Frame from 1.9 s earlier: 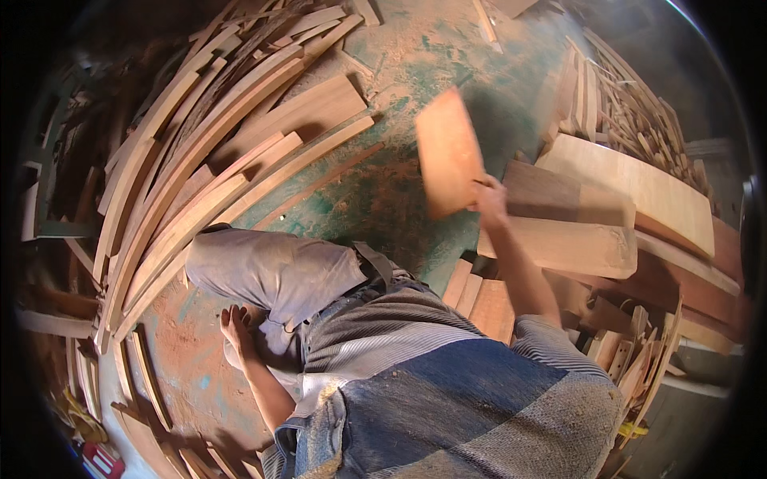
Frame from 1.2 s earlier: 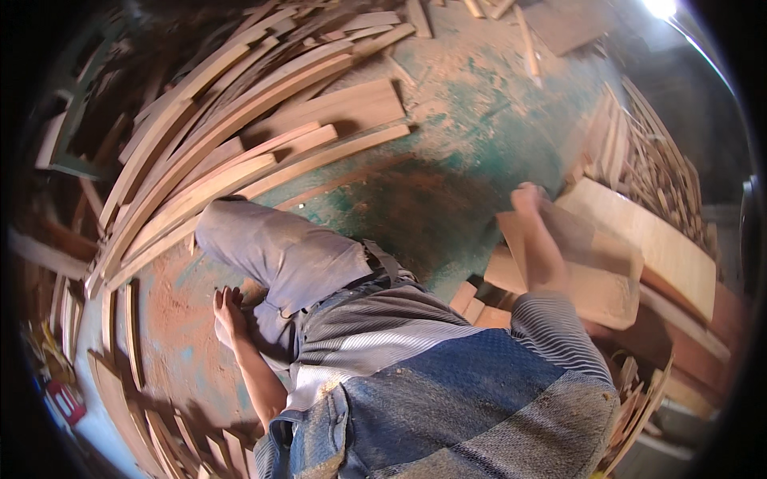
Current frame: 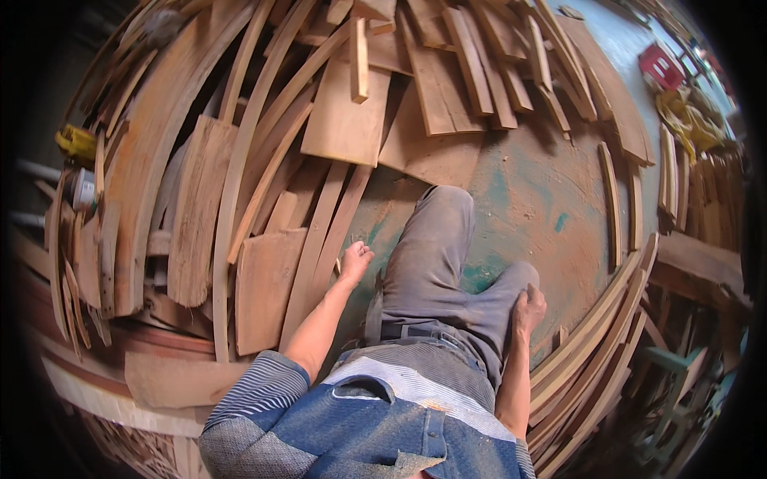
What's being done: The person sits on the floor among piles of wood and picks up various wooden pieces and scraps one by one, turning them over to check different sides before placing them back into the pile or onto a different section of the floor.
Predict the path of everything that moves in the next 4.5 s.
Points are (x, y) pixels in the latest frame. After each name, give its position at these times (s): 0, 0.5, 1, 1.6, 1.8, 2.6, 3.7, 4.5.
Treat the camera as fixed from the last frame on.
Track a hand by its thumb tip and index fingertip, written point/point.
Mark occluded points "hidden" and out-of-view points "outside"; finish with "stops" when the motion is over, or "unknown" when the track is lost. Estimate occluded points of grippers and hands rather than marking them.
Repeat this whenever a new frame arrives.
small grey-green cylinder: (425, 242) (421, 242) (422, 197) stops
left hand: (372, 253)/(365, 245) (421, 249)/(401, 243) (405, 217)/(385, 214) (318, 146)/(313, 145) (316, 146)/(308, 145) (392, 189)/(382, 193) (364, 158)/(360, 169) (425, 125)/(421, 129)
right hand: (526, 293)/(531, 286) (532, 294)/(533, 290) (531, 294)/(533, 290) (565, 417)/(566, 415) (548, 401)/(551, 398) (520, 382)/(523, 377) (497, 381)/(496, 383) (502, 371)/(495, 371)

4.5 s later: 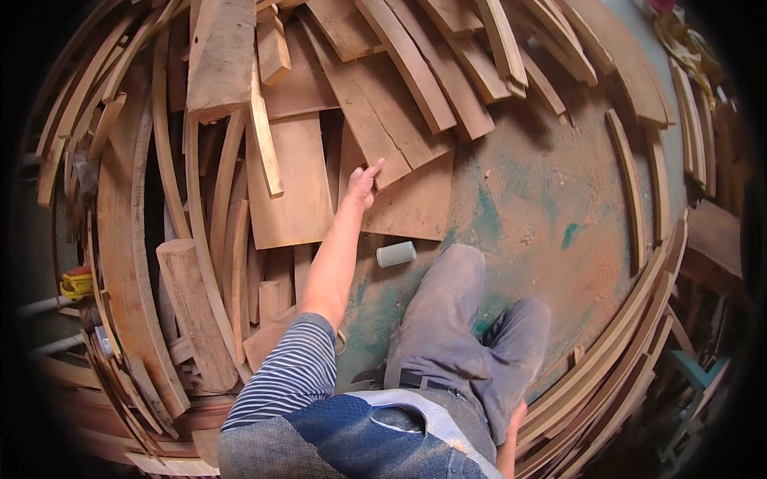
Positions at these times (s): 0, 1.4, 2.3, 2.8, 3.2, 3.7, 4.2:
thick pale wooden beam with a knot hole: (405, 62) (409, 53) (456, 178) (519, 371) (493, 366) (505, 380) (505, 383)
left hand: (380, 161)/(380, 161) (435, 116)/(412, 108) (449, 216)/(454, 204) (457, 360)/(472, 310) (470, 352)/(467, 323) (484, 366)/(480, 354) (484, 373)/(485, 361)
right hand: (516, 395)/(511, 393) (514, 395)/(511, 393) (543, 372)/(548, 364) (521, 364)/(525, 355) (503, 369)/(507, 362) (486, 374)/(477, 357) (494, 384)/(482, 367)

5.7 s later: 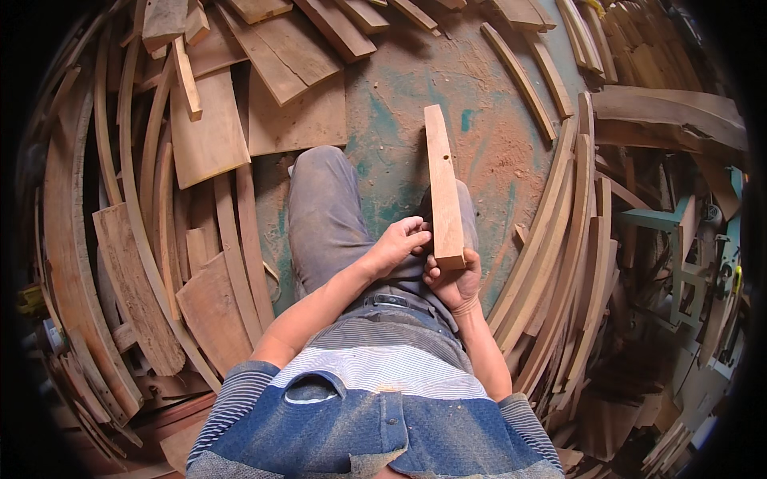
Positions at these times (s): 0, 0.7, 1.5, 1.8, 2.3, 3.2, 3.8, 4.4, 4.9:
thick pale wooden beam with a knot hole: (443, 182) (420, 200) (337, 167) (327, 183) (333, 198) (341, 196) (392, 189) (403, 199) (407, 199)
left hand: (428, 235)/(432, 230) (386, 165)/(412, 169) (292, 173)/(301, 160) (293, 196)/(295, 177) (308, 225)/(302, 177) (304, 207)/(299, 175) (325, 149)/(343, 144) (390, 183)/(408, 183) (392, 181)/(411, 180)
right hand: (468, 248)/(435, 240) (453, 292)/(433, 273) (476, 193)/(461, 194) (467, 196)/(452, 193) (482, 197)/(459, 187) (486, 200)/(466, 187) (464, 290)/(498, 219) (390, 252)/(422, 231) (390, 253)/(425, 230)

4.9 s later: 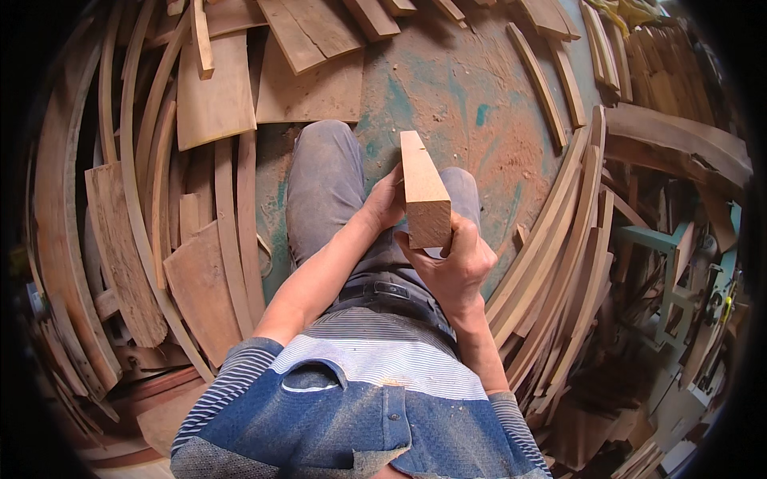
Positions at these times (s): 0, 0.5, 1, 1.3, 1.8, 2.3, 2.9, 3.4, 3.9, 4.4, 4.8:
thick pale wooden beam with a knot hole: (422, 183) (422, 187) (419, 187) (448, 183) (485, 202) (477, 207) (444, 213) (362, 137) (154, 177) (150, 207) (185, 189)
left hand: (405, 164)/(423, 166) (402, 160)/(426, 166) (404, 159)/(431, 165) (409, 163)/(432, 170) (420, 167)/(427, 179) (422, 170)/(430, 180) (425, 172)/(434, 179) (330, 122)/(357, 109) (142, 189)/(170, 140) (135, 221)/(155, 173) (151, 201)/(178, 157)
right hand: (404, 236)/(445, 217) (402, 239)/(453, 193) (397, 234)/(445, 195) (441, 222)/(496, 194) (514, 263)/(545, 249) (504, 275)/(537, 246) (490, 288)/(484, 254) (507, 236)/(526, 215) (456, 198)/(458, 179) (433, 187)/(432, 175) (378, 179)/(363, 176)

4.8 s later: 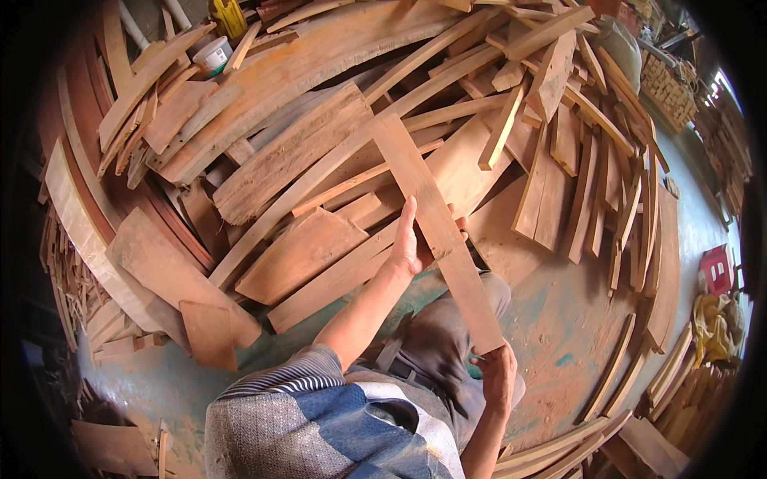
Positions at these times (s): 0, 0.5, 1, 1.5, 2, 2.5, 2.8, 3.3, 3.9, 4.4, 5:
thick pale wooden beam with a knot hole: (439, 230) (420, 224) (393, 146) (231, 58) (157, 57) (146, 77) (141, 80) (144, 78) (105, 102) hidden hidden
left hand: (405, 195)/(442, 200) (381, 185)/(425, 188) (438, 242)/(449, 209) (321, 110)/(288, 92) (172, 43)/(181, 39) (166, 72)/(187, 64) (193, 70)/(208, 75) (165, 79)/(176, 84) (366, 184)/(362, 187) (394, 263)/(390, 252) (426, 216)/(418, 213)
right hand: (505, 347)/(494, 334) (482, 348)/(470, 333) (493, 302)/(475, 272) (491, 275)/(489, 268) (517, 344)/(521, 341) (505, 349)/(506, 347) (506, 349)/(507, 346) (509, 349)/(509, 348) (508, 353)/(509, 350) (515, 371)/(519, 370) (518, 383)/(522, 382)

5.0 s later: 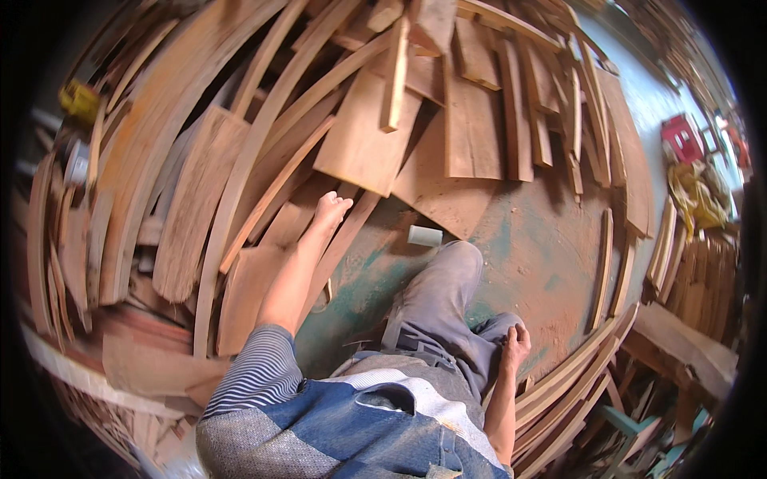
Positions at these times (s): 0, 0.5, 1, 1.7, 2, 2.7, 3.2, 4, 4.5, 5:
reddish-brown rough-edged plank: (515, 110) (515, 110) (515, 110) (514, 114) (517, 118) (546, 256) (603, 337) (535, 342) (526, 338) (533, 324)
left hand: (353, 200)/(344, 201) (449, 170)/(439, 170) (457, 168)/(452, 171) (514, 169)/(499, 158) (516, 169)/(501, 161) (522, 311)/(521, 309) (565, 396)/(564, 394) (476, 278)/(471, 265) (466, 281)/(464, 268) (507, 283)/(511, 273)
right hand: (513, 327)/(516, 323) (506, 334)/(508, 332) (508, 333)/(510, 331) (509, 337)/(513, 336) (510, 335)/(513, 334) (546, 336)/(537, 326) (585, 407)/(594, 401) (476, 398)/(487, 392) (469, 396)/(486, 399) (509, 352)/(528, 359)

